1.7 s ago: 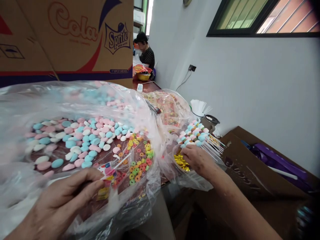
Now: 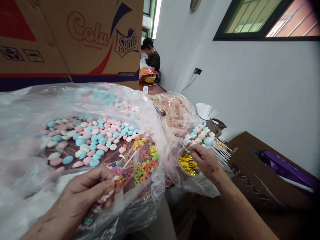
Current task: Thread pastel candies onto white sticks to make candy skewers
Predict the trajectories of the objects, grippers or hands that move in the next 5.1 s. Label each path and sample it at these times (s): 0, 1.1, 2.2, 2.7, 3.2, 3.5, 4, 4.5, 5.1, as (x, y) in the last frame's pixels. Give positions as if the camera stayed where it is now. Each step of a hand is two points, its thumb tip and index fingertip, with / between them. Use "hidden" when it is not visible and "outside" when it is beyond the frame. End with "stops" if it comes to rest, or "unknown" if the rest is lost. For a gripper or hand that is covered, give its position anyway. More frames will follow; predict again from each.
wrapped pastel candy skewer: (104, 198) (94, 211) (96, 159) hidden hidden hidden hidden hidden hidden
gold twist tie: (186, 147) hidden (97, 171) hidden hidden hidden hidden hidden hidden
clear printed candy wrapper: hidden hidden (78, 192) (78, 192) (75, 193) (81, 192) (106, 185) (114, 191) (91, 200)
left hand: (117, 179)/(112, 188) (116, 204)/(119, 203) (92, 153)/(106, 156) unknown

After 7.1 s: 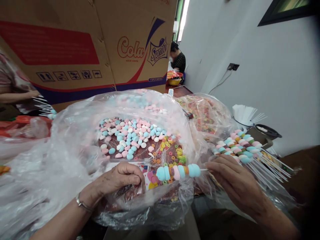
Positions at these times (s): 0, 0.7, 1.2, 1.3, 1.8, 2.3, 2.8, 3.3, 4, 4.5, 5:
clear printed candy wrapper: (138, 189) (138, 185) (139, 187) (139, 187) (140, 186) (142, 187) (144, 189) (148, 187) (144, 185) (140, 180) (143, 184)
pastel candy skewer: (178, 172) (182, 170) (180, 172) (179, 172) (179, 173) (177, 175) (168, 180) (158, 185) (153, 182) (149, 179) (150, 182)
left hand: (141, 180)/(139, 188) (143, 176)/(142, 184) (142, 179)/(141, 187) (143, 179)/(141, 188) (143, 179)/(137, 190) (146, 180)/(140, 190) (150, 185)/(148, 189) (162, 200)/(165, 195) (154, 192)/(155, 186) (148, 188)/(148, 180) (153, 197)/(153, 190)
right hand: (213, 170)/(205, 170) (219, 171)/(212, 170) (216, 172)/(207, 171) (215, 171)/(207, 172) (214, 172)/(207, 174) (212, 175)/(206, 178) (199, 173)/(196, 180) (186, 172)/(186, 181) (181, 171)/(184, 182) (182, 174)/(186, 185) (179, 172)/(177, 179)

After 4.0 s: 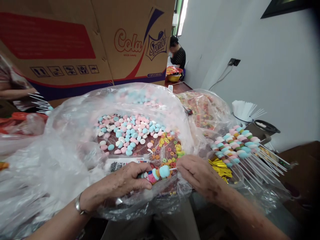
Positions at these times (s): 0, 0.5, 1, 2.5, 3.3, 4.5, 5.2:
clear printed candy wrapper: (142, 179) (139, 174) (142, 178) (135, 180) (140, 178) (142, 182) (137, 183)
pastel candy skewer: (151, 176) (148, 174) (148, 177) (141, 180) (143, 177) (143, 182) (139, 182)
left hand: (152, 186)/(154, 180) (146, 182)/(147, 175) (151, 190)/(152, 184) (144, 197)/(149, 180) (151, 193)/(151, 183) (156, 201)/(151, 186) (146, 208)/(153, 188)
right hand: (179, 165)/(182, 176) (180, 168)/(184, 179) (177, 167)/(176, 173) (173, 175)/(174, 182) (169, 169)/(171, 179) (164, 176)/(170, 186) (164, 173)/(169, 184)

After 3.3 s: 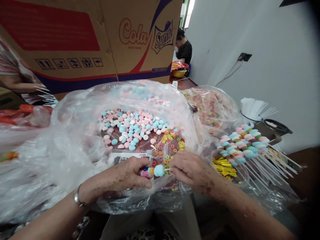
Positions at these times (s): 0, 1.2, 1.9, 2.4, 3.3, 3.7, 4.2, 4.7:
clear printed candy wrapper: (143, 173) (144, 177) (140, 177) (143, 178) (145, 178) (148, 177) (145, 177) (149, 179)
pastel candy skewer: (146, 173) (146, 177) (142, 177) (146, 178) (146, 177) (150, 177) (146, 177) (149, 179)
left hand: (154, 188)/(154, 178) (159, 197)/(154, 181) (149, 203)/(156, 183) (154, 202)/(155, 183) (156, 201)/(155, 183) (157, 198)/(157, 182) (158, 193)/(156, 178) (161, 200)/(160, 183)
right hand: (173, 166)/(174, 175) (167, 173)/(173, 182) (167, 169)/(172, 180) (168, 174)/(173, 183) (169, 172)/(174, 183) (167, 175)/(171, 183) (171, 172)/(175, 180) (163, 175)/(167, 182)

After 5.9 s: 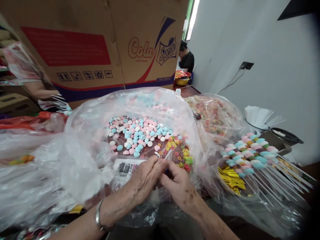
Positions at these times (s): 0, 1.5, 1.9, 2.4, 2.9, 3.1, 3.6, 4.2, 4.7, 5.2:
clear printed candy wrapper: hidden outside (131, 228) (124, 202) (145, 194) (145, 196) (156, 198) (146, 186) (150, 180) (154, 176)
pastel candy skewer: hidden outside (131, 228) (124, 202) (145, 194) (145, 196) (156, 198) (146, 186) (150, 180) (154, 176)
gold twist tie: hidden hidden hidden hidden hidden (225, 165) (187, 162) (160, 168) hidden hidden
left hand: (166, 165)/(164, 176) (178, 228)/outside (157, 232)/outside (139, 179)/(134, 190) (159, 176)/(153, 186) (160, 178)/(153, 186) (171, 181)/(163, 184) (159, 166)/(153, 174) (158, 178)/(158, 179) (158, 181)/(159, 181)
right hand: (156, 175)/(158, 174) (173, 236)/(156, 214) (170, 219)/(175, 239) (206, 163)/(200, 161) (223, 168)/(220, 172) (228, 164)/(224, 168) (195, 165)/(190, 171) (164, 172)/(161, 181) (158, 180)/(154, 180) (163, 178)/(159, 178)

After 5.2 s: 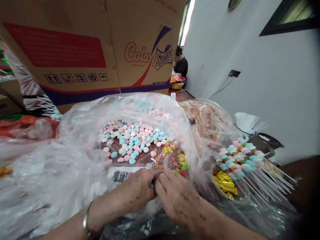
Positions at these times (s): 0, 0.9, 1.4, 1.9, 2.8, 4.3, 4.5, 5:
clear printed candy wrapper: (151, 185) (139, 157) hidden hidden hidden hidden hidden hidden
pastel candy skewer: (151, 185) (139, 157) hidden hidden hidden hidden hidden hidden
clear printed candy wrapper: (125, 176) (125, 176) (125, 176) (128, 180) (137, 198) (136, 207) (139, 201) (139, 194)
pastel candy skewer: hidden hidden hidden hidden hidden hidden (245, 164) (232, 157)
left hand: (156, 191)/(157, 191) (142, 167)/(146, 161) unknown
right hand: (160, 188)/(156, 187) (137, 175)/(139, 183) (144, 175)/(141, 172) (142, 165)/(141, 170) (157, 172)/(161, 188) (248, 168)/(245, 172) (258, 178)/(257, 182) (255, 176)/(248, 171)

